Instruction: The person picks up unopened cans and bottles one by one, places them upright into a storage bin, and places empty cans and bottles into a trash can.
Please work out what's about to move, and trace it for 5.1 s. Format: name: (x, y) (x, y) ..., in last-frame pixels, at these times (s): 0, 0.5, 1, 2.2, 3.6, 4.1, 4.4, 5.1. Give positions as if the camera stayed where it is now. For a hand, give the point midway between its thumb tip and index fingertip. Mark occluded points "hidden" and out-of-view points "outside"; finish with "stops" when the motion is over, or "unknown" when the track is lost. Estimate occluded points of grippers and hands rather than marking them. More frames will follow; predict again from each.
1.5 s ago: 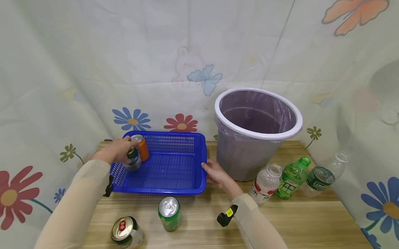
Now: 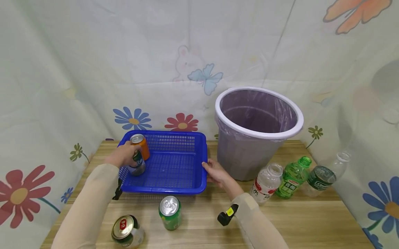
left hand: (144, 157) (145, 156) (144, 156) (141, 152) (138, 169) (134, 180) (137, 190) (144, 206)

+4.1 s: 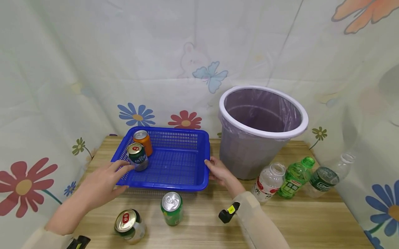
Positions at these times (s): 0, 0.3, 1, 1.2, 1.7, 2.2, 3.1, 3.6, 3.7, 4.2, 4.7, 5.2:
dark green and white can with gold top: (130, 226) (130, 226) (130, 226) (130, 226) (130, 226) (133, 226) (133, 227) (134, 226) (134, 226) (135, 220) (132, 210) (128, 198)
left hand: (137, 175) (140, 185) (147, 200) (148, 207) (150, 216) (150, 221) (145, 225) (145, 224) (145, 224) (146, 218) (143, 209) (137, 198)

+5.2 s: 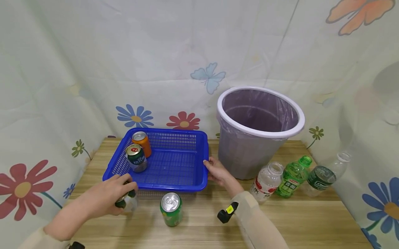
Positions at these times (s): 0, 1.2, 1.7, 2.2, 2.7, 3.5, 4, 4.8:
dark green and white can with gold top: (127, 199) (127, 175) (125, 169) (125, 166) (127, 164) (129, 167) (130, 170) (132, 172)
left hand: (136, 199) (135, 174) (134, 165) (134, 161) (135, 160) (137, 163) (138, 166) (140, 169)

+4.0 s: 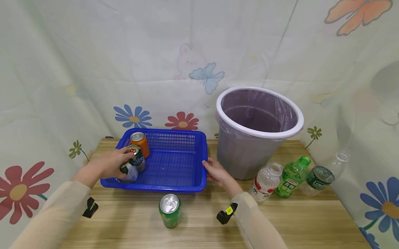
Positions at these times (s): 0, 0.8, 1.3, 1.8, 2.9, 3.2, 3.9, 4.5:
left hand: (136, 167) (138, 170) (138, 171) (139, 171) (140, 168) (140, 168) (144, 167) (157, 180)

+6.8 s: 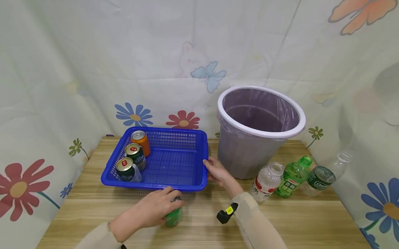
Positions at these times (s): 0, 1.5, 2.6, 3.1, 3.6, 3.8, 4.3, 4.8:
bright green soda can with silver top: (172, 211) (173, 211) (176, 210) (172, 205) (163, 201) (161, 197) (156, 186) (159, 173)
left hand: (180, 210) (179, 211) (180, 212) (177, 208) (167, 202) (164, 198) (162, 186) (166, 173)

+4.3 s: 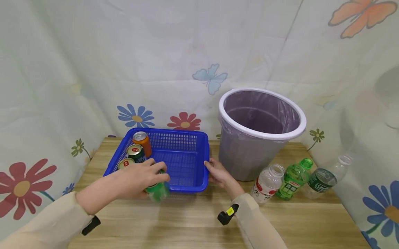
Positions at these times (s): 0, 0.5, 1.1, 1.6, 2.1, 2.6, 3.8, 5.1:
bright green soda can with silver top: (158, 187) (161, 174) (161, 167) (157, 160) (157, 156) (157, 151) (158, 152) (159, 148)
left hand: (163, 186) (167, 173) (168, 166) (164, 159) (164, 153) (165, 148) (167, 148) (167, 143)

